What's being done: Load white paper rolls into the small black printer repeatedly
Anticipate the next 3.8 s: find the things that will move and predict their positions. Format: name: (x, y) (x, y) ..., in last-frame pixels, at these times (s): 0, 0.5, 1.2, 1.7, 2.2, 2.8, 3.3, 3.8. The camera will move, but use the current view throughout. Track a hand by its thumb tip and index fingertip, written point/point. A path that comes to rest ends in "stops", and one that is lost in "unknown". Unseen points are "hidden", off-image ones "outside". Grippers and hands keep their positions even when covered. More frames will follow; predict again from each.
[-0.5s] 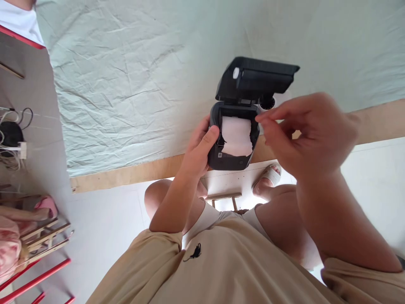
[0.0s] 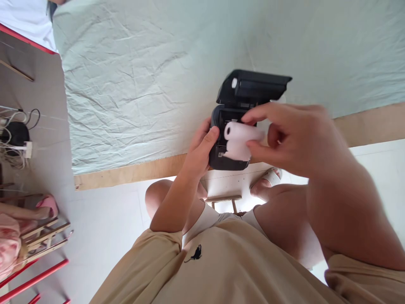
thick white paper roll: (244, 137) (326, 78) (315, 77) stops
thin white paper roll with wide black core: (264, 107) (264, 107) (264, 107) (257, 118) (231, 127) (233, 133) hidden hidden
left hand: (217, 120)/(226, 121) (215, 117)/(221, 120) (216, 118)/(221, 121) (216, 116)/(221, 122) (215, 118)/(223, 122) (232, 151)/(211, 107) (227, 130)/(221, 116) (201, 111)/(217, 120)
right hand: (255, 138)/(246, 129) (297, 90)/(298, 80) (255, 116)/(256, 97) (257, 121)/(257, 107) (236, 126)/(234, 137) (254, 119)/(270, 76) (235, 133)/(235, 103) (241, 131)/(238, 99)

